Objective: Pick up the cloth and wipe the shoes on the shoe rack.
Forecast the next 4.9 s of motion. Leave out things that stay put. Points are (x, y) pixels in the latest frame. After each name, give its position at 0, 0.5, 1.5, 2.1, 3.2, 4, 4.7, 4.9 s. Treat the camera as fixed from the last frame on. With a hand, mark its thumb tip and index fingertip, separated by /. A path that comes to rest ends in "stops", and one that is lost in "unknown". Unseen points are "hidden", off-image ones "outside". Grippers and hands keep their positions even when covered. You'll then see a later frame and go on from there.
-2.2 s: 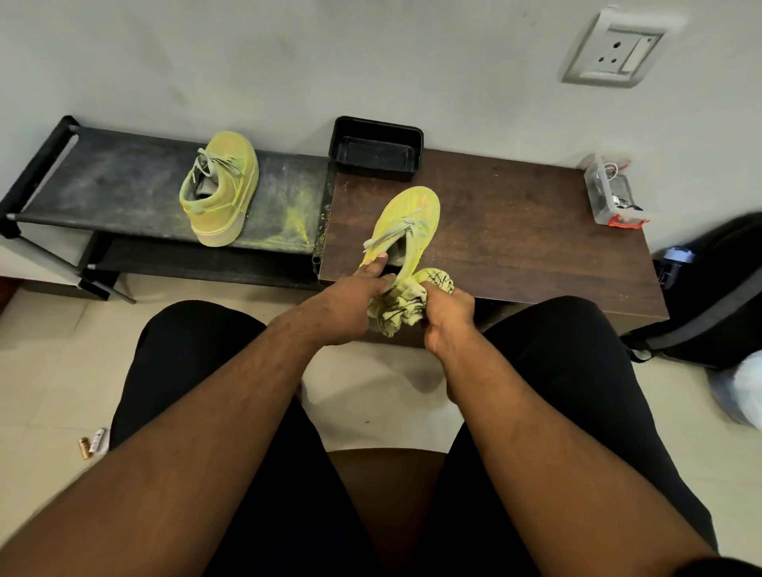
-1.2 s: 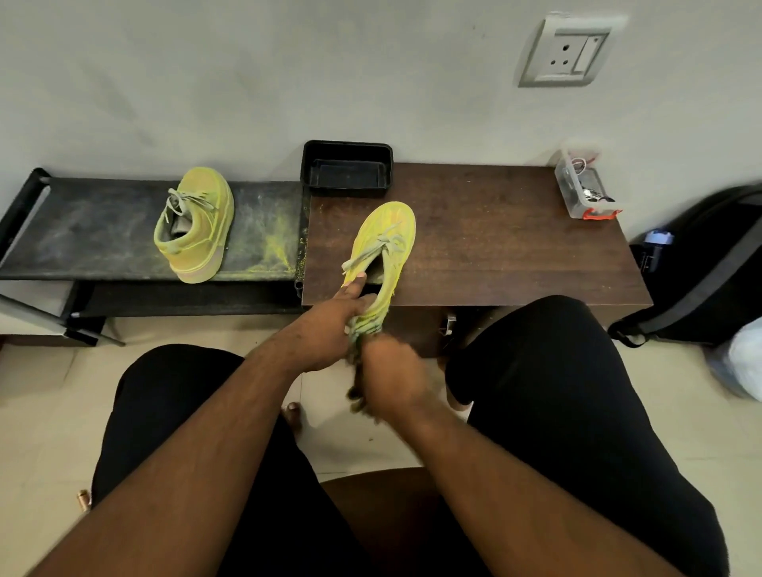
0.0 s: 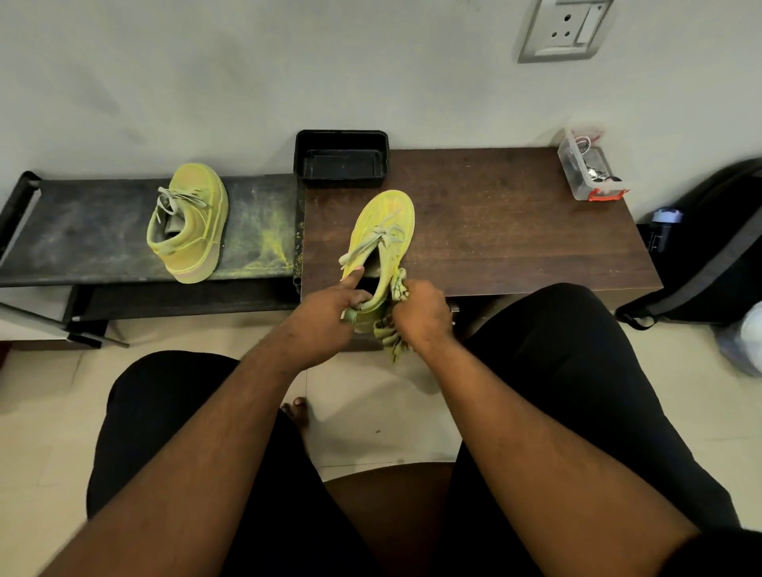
yellow lace-up sneaker: (379, 253) (385, 249) (382, 252) (354, 244) (359, 234) (356, 240) (345, 255) (345, 247)
yellow checked cloth: (392, 315) (382, 338) (423, 307) (377, 247) (397, 234) (377, 247) (390, 239) (370, 257)
left hand: (344, 321)/(377, 296) (368, 298)/(368, 308) (374, 293)/(384, 261) (306, 256)/(308, 235) (355, 310)/(322, 217) (343, 303)/(321, 229) (324, 302)/(310, 230) (327, 301)/(311, 231)
right hand: (405, 306)/(393, 304) (397, 320)/(381, 319) (430, 292)/(406, 276) (400, 260)/(367, 216) (359, 270)/(339, 239) (360, 296)/(329, 255) (384, 271)/(358, 225) (381, 287)/(343, 250)

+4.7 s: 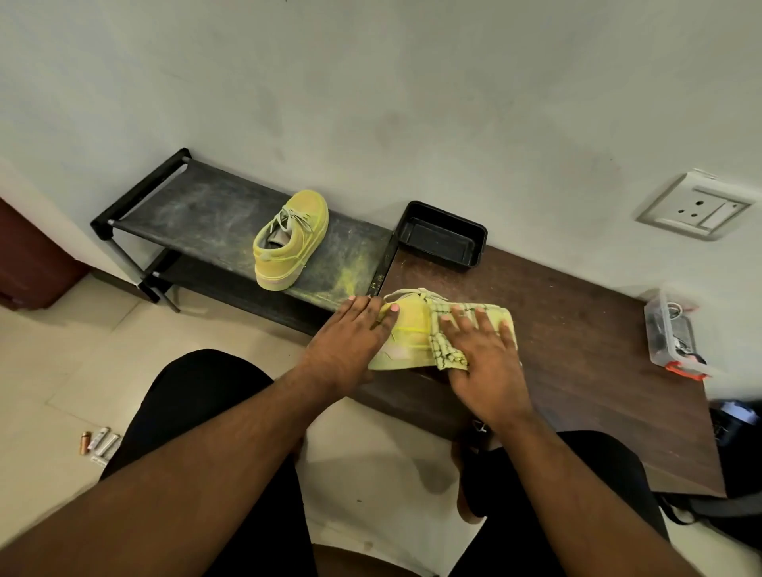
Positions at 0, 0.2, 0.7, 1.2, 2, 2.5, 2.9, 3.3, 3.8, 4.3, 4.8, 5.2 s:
yellow lace-up sneaker: (419, 330) (422, 322) (438, 332) (444, 332) (448, 321) (443, 321) (444, 320) (448, 320) (438, 324) (438, 320) (450, 337) (441, 334)
yellow checked cloth: (467, 333) (442, 342) (483, 331) (480, 329) (436, 347) (451, 343) (438, 348) (444, 350) (463, 333) (456, 338) (502, 335) (500, 341)
left hand: (381, 363)/(398, 295) (384, 363)/(398, 296) (386, 361)/(400, 294) (367, 381)/(397, 311) (389, 378)/(428, 294) (389, 374)/(423, 288) (393, 375)/(423, 289) (400, 380)/(430, 294) (403, 380)/(420, 303) (398, 377)/(418, 302) (378, 378)/(414, 314) (376, 378)/(409, 310)
right hand: (450, 360)/(442, 309) (441, 374)/(420, 325) (478, 350)/(477, 307) (476, 343)/(479, 307) (435, 358)/(433, 338) (454, 367)/(445, 330) (441, 355)/(428, 333) (438, 349)/(421, 335) (464, 334)/(452, 308) (457, 344)/(444, 323) (499, 358)/(493, 315) (483, 355)/(478, 300)

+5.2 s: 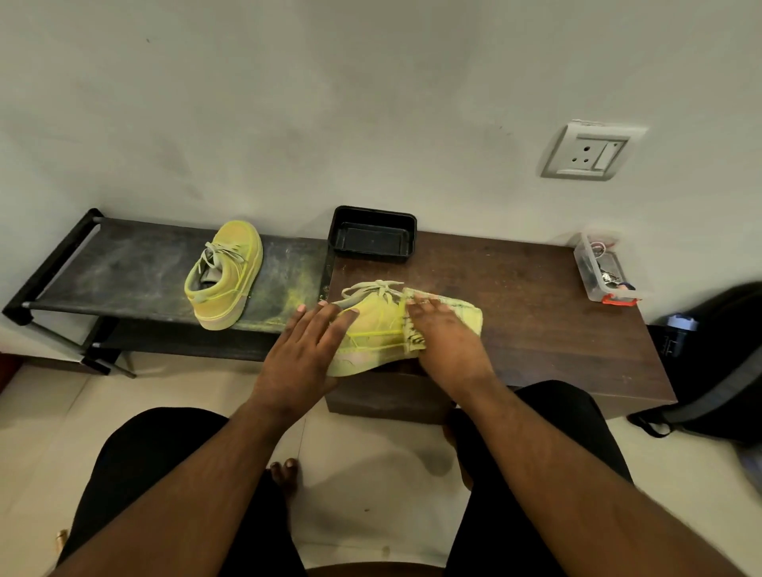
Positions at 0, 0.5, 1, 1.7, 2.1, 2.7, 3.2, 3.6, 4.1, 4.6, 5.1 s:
yellow lace-up sneaker: (387, 327) (376, 325) (368, 320) (393, 316) (384, 305) (382, 308) (377, 315) (373, 307) (380, 314) (377, 320) (385, 324)
yellow checked cloth: (443, 319) (432, 325) (422, 329) (467, 310) (391, 341) (403, 344) (442, 316) (430, 321) (446, 307) (428, 319) (445, 316)
left hand: (336, 387)/(350, 313) (343, 383)/(347, 315) (337, 373)/(343, 308) (344, 361)/(344, 294) (341, 361)/(339, 298) (338, 363)/(337, 298) (330, 362)/(333, 296) (370, 333)/(344, 290) (360, 340)/(351, 302) (366, 347)/(359, 312) (367, 350)/(360, 312)
right hand: (431, 336)/(413, 287) (416, 342)/(398, 290) (400, 349)/(375, 298) (470, 329)/(463, 276) (382, 394)/(354, 340) (383, 380)/(359, 325) (422, 339)/(406, 286) (403, 346)/(383, 298) (426, 331)/(409, 290) (399, 338)/(387, 299) (428, 333)/(421, 298)

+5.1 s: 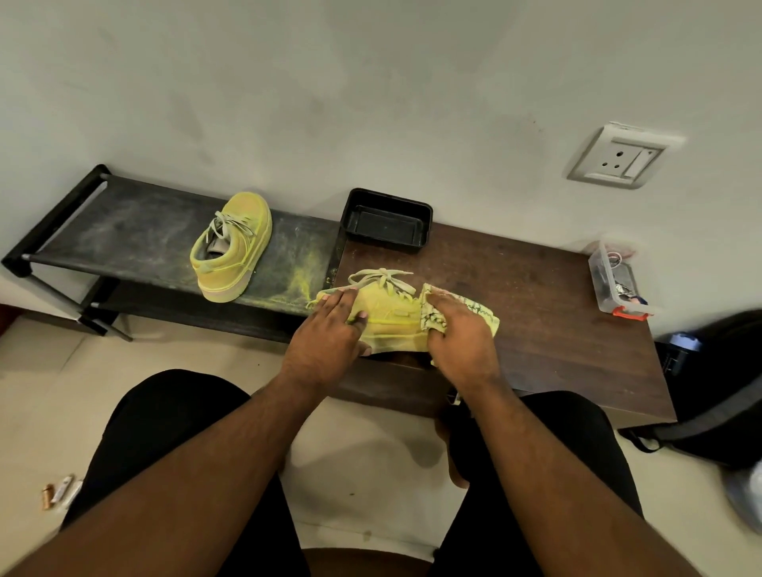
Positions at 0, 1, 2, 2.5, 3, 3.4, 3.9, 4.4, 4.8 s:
yellow lace-up sneaker: (393, 314) (396, 317) (388, 334) (383, 323) (381, 323) (382, 320) (379, 314) stops
yellow checked cloth: (456, 312) (477, 322) (439, 361) (423, 366) (423, 368) (416, 372) (399, 367) (402, 377) (399, 383)
left hand: (373, 339)/(368, 299) (374, 338)/(369, 297) (373, 329)/(356, 305) (376, 323)/(353, 300) (384, 329)/(355, 299) (387, 332)/(356, 295) (386, 331)/(357, 295) (381, 327)/(353, 281) (381, 324)/(351, 278)
right hand: (436, 327)/(433, 291) (476, 304)/(471, 299) (427, 338)/(428, 323) (419, 385)/(397, 336) (420, 386)/(391, 353) (427, 386)/(397, 357) (412, 394)/(387, 366) (412, 390)/(385, 369) (406, 387)/(381, 369)

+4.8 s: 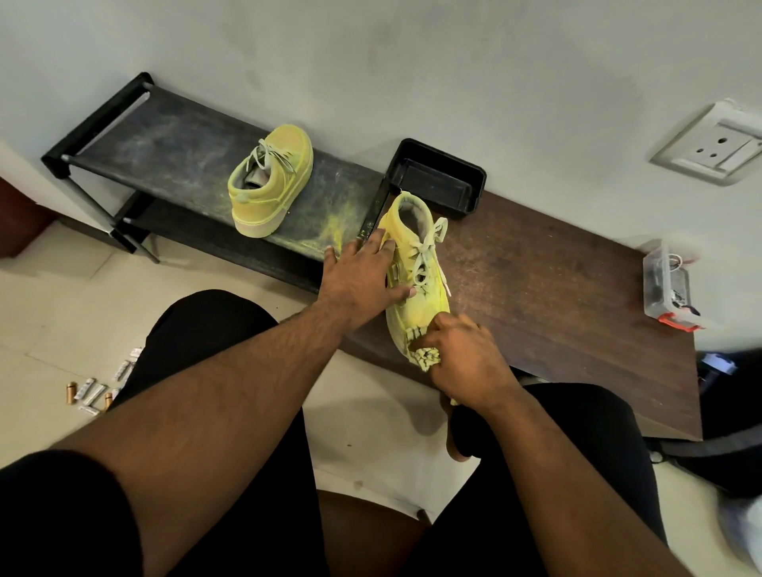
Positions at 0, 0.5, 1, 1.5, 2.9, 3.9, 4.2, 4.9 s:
yellow checked cloth: (425, 350) (443, 330) (430, 348) (435, 339) (461, 308) (444, 328) (431, 331) (440, 336)
left hand: (416, 286)/(391, 233) (414, 286)/(389, 238) (415, 292)/(388, 274) (413, 290)/(387, 268) (406, 288)/(404, 251) (400, 314)/(405, 250) (398, 289)/(404, 249) (419, 286)/(403, 248)
right hand: (432, 355)/(408, 332) (456, 338)/(429, 310) (445, 358)/(419, 332) (449, 350)/(425, 319) (440, 347)/(423, 338) (461, 337)/(424, 314) (447, 338)/(411, 319) (459, 351)/(421, 329)

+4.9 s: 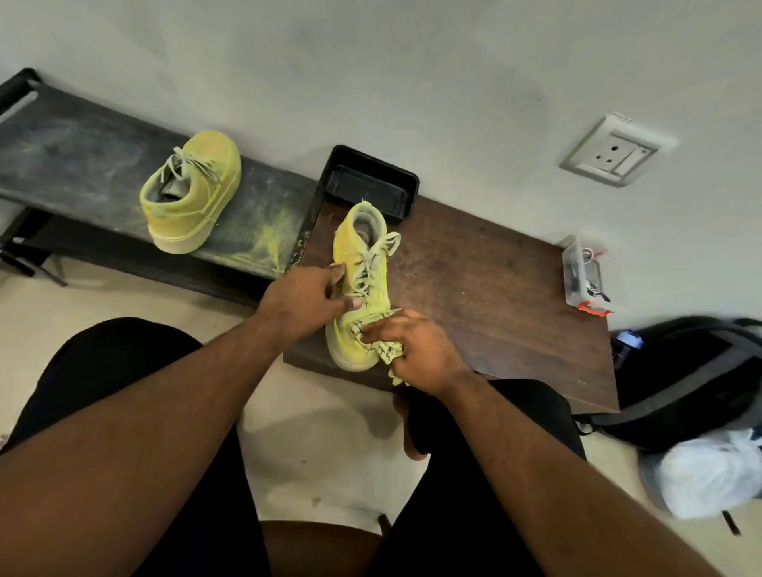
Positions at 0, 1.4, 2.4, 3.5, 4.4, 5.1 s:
yellow checked cloth: (382, 344) (393, 342) (366, 327) (379, 302) (418, 292) (439, 295)
left hand: (358, 295)/(341, 258) (352, 297)/(337, 307) (338, 339)/(325, 271) (302, 326)/(338, 271) stops
right hand: (401, 357)/(363, 338) (412, 327)/(392, 324) (367, 351)/(347, 319) (345, 340)/(341, 337) (426, 281)/(431, 255) (442, 273)/(444, 258)

